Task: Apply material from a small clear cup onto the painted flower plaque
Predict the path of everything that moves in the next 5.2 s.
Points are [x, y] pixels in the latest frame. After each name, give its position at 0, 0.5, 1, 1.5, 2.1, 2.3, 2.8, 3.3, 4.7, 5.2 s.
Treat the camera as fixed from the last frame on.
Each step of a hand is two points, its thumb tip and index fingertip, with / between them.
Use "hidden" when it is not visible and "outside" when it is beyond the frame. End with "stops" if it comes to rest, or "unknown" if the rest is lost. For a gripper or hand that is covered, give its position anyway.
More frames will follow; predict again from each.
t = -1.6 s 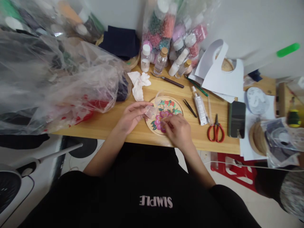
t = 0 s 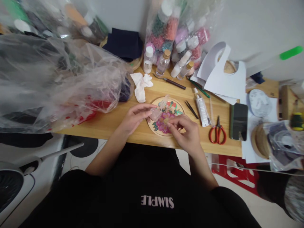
left hand: [154, 113]/[155, 107] [149, 109]/[152, 104] [149, 109]/[152, 105] [150, 110]/[152, 105] [150, 110]/[152, 105] [151, 111]/[153, 106] [153, 112]/[154, 106] [151, 111]/[153, 106] [154, 112]/[156, 107] [150, 109]/[152, 105]
right hand: [168, 123]/[168, 127] [167, 124]/[166, 128] [166, 124]/[166, 128] [166, 124]/[165, 128] [171, 123]/[169, 127] [168, 121]/[166, 124] [161, 120]/[160, 125] [172, 122]/[171, 126] [161, 119]/[159, 124] [170, 122]/[169, 125]

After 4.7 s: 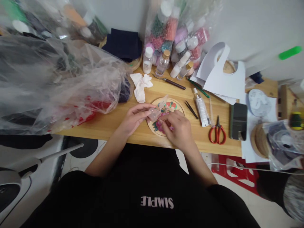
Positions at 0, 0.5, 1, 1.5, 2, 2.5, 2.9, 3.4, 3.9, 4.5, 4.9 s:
right hand: [161, 120]/[159, 125] [170, 123]/[168, 126] [166, 123]/[164, 127] [166, 123]/[164, 127] [167, 122]/[166, 125] [164, 118]/[162, 123] [164, 120]/[163, 124] [167, 121]/[165, 125] [168, 122]/[167, 125] [164, 119]/[162, 124] [161, 121]/[160, 126]

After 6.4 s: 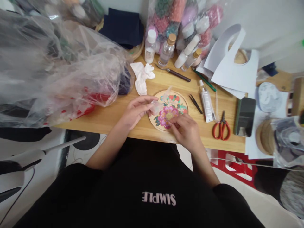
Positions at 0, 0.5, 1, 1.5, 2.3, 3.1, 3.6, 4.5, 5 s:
right hand: [169, 122]/[168, 126] [167, 114]/[164, 119] [168, 115]/[166, 119] [172, 119]/[171, 123] [174, 118]/[172, 122] [169, 116]/[169, 121] [173, 121]/[172, 124] [167, 115]/[165, 120] [171, 118]/[171, 123]

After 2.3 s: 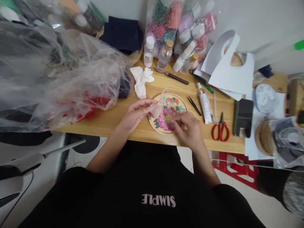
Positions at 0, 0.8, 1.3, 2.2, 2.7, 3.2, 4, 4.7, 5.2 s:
right hand: [173, 120]/[171, 124] [168, 118]/[168, 123] [172, 123]/[171, 126] [166, 118]/[164, 123] [170, 121]/[170, 126] [168, 126]/[166, 128] [171, 120]/[168, 124] [169, 120]/[169, 124] [166, 125]/[165, 128]

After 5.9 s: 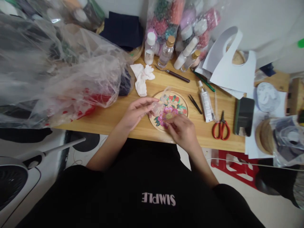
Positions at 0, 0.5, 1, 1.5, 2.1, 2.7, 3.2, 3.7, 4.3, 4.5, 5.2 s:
right hand: [167, 123]/[165, 126] [171, 116]/[169, 120] [165, 117]/[165, 121] [168, 126]/[167, 128] [167, 126]/[166, 129] [169, 125]/[169, 128] [165, 113]/[164, 118] [169, 118]/[169, 122] [167, 125]/[165, 127] [167, 125]/[165, 127] [167, 113]/[164, 116]

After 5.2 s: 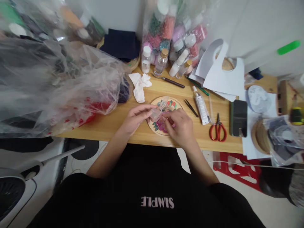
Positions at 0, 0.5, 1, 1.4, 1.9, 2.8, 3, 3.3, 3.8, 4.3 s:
right hand: [164, 117]/[162, 121] [163, 120]/[162, 125] [170, 127]/[169, 130] [167, 128]/[167, 130] [170, 128]/[169, 130] [161, 120]/[161, 126] [168, 122]/[168, 126] [169, 127]/[168, 130] stops

